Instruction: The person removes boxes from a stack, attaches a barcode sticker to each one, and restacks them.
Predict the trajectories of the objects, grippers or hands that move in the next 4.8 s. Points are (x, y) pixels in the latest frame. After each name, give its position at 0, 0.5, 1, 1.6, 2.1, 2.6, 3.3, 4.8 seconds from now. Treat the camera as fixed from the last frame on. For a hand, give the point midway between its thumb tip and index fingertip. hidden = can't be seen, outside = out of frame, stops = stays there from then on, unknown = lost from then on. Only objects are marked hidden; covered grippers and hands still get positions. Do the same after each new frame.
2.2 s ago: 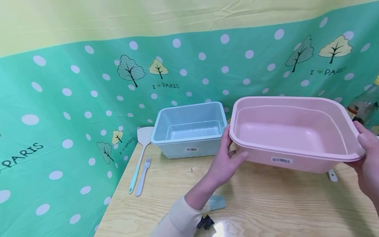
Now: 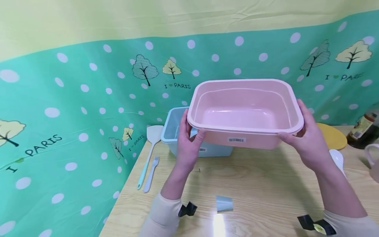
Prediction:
pink plastic tub: (245, 114) (233, 113) (223, 111) (212, 108) (205, 108) (202, 109) (202, 115) (202, 124)
left hand: (194, 117) (185, 116) (176, 116) (167, 114) (161, 114) (159, 114) (159, 118) (160, 126)
right hand: (287, 115) (272, 113) (261, 111) (248, 107) (239, 105) (235, 104) (233, 112) (235, 121)

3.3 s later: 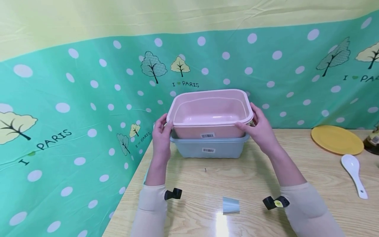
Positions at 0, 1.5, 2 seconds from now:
pink plastic tub: (210, 115) (210, 124) (211, 123)
left hand: (166, 117) (167, 125) unknown
right hand: (242, 112) (244, 121) unknown

